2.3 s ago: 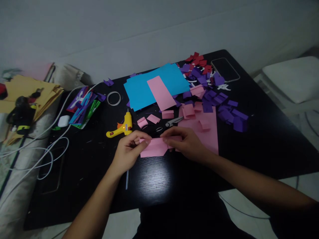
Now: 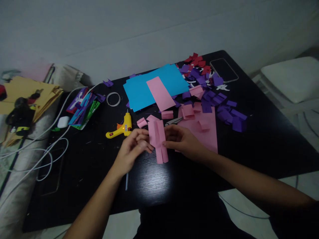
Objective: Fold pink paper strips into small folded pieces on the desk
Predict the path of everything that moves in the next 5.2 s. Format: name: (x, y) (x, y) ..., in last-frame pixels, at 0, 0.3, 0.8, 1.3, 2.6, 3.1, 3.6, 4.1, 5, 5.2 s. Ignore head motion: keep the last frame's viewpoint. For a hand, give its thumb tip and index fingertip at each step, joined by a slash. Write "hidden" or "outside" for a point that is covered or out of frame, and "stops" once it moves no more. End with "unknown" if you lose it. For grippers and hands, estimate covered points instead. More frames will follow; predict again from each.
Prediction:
folded pink paper strip: (159, 141) (160, 141) (159, 146) (157, 147) (156, 147) (160, 143) (156, 136) (156, 138) (157, 146) (155, 145)
left hand: (147, 142)/(151, 135) (160, 143)/(157, 142) (157, 146)/(154, 141) (155, 145)/(156, 142) (155, 146)/(156, 145) (155, 146)/(154, 149) (157, 139)/(154, 140) (156, 141)/(153, 139) (153, 140)/(153, 139) (151, 139)/(152, 140)
right hand: (161, 146)/(161, 134) (160, 147)/(157, 139) (163, 143)/(164, 138) (166, 141)/(159, 141) (160, 144)/(160, 144) (165, 131)/(165, 132) (158, 144)/(158, 139) (156, 141)/(159, 137) (158, 140)/(157, 136) (159, 136)/(157, 134)

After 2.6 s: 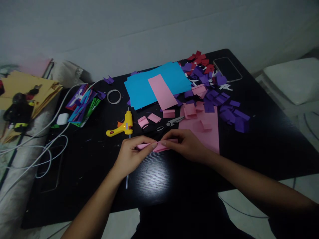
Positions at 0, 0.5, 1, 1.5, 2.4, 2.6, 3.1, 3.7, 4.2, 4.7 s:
folded pink paper strip: (158, 146) (161, 142) (158, 135) (157, 137) (158, 145) (156, 144) (158, 146) stops
left hand: (156, 145)/(157, 144) (156, 145)/(154, 148) (159, 139)/(155, 140) (158, 140)/(154, 138) (154, 140)/(154, 138) (152, 138)/(153, 139) (154, 138)/(153, 134) (157, 139)/(156, 140) stops
right hand: (161, 143)/(161, 143) (166, 131)/(166, 131) (160, 143)/(159, 138) (157, 141)/(160, 136) (160, 139)/(158, 136) (161, 135)/(158, 133) (156, 141)/(158, 135) (156, 142)/(159, 136) stops

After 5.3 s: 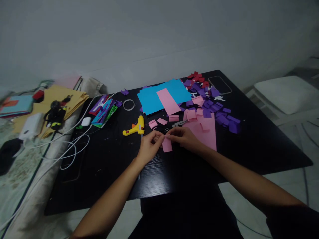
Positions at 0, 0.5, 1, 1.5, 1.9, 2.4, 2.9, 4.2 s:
left hand: (165, 136)/(164, 138) (166, 137)/(165, 140) (166, 139)/(166, 139) (166, 139)/(165, 140) (167, 139)/(166, 141) (167, 140)/(167, 140) (167, 140)/(168, 136) (166, 139)/(169, 133)

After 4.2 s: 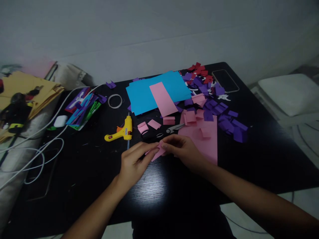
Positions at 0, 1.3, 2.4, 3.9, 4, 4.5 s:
left hand: (157, 150)/(161, 144) (156, 150)/(159, 148) (156, 148)/(155, 152) (157, 150)/(157, 152) (157, 151)/(158, 154) (159, 151)/(158, 157)
right hand: (160, 146)/(160, 145) (160, 149)/(161, 146) (159, 155)/(161, 145) (161, 147)/(161, 146) stops

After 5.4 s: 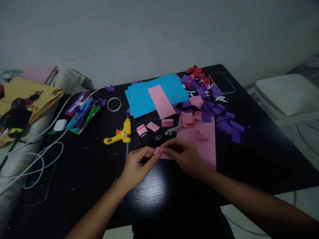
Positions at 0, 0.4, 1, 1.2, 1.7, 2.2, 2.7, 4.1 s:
folded pink paper strip: (162, 154) (162, 155) (161, 161) (161, 162) (161, 163) (161, 163) (161, 162) (158, 159)
left hand: (159, 155)/(159, 158) (159, 155)/(158, 161) (156, 154)/(156, 157) (158, 156)/(156, 159) (156, 154)/(156, 159) (155, 153)/(156, 158) (155, 153)/(156, 158) (154, 149)/(154, 147)
right hand: (160, 149)/(160, 148) (159, 151)/(159, 148) (159, 151)/(159, 153) (159, 154)/(159, 154) (159, 152)/(159, 154) (158, 152)/(159, 154) (158, 152)/(160, 154) (162, 152)/(156, 145)

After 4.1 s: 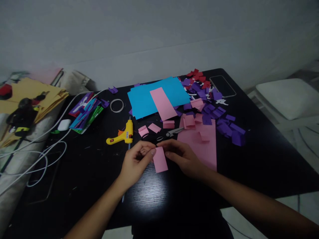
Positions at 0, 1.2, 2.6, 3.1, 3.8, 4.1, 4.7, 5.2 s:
folded pink paper strip: (159, 159) (159, 151) (159, 151) (160, 159) (161, 159) (162, 159) (162, 159) (162, 162)
left hand: (155, 150)/(155, 148) (156, 154)/(157, 150) (156, 152)/(156, 150) (153, 153)/(151, 152) (159, 153)/(158, 153) (159, 154)/(157, 151) (157, 150)/(159, 151) (158, 153)/(158, 156)
right hand: (164, 153)/(157, 146) (162, 145)/(160, 149) (162, 152)/(160, 149) (159, 155)/(159, 148) (163, 149)/(159, 148) (161, 150)/(159, 150) (161, 150)/(159, 150) (160, 152)/(160, 153)

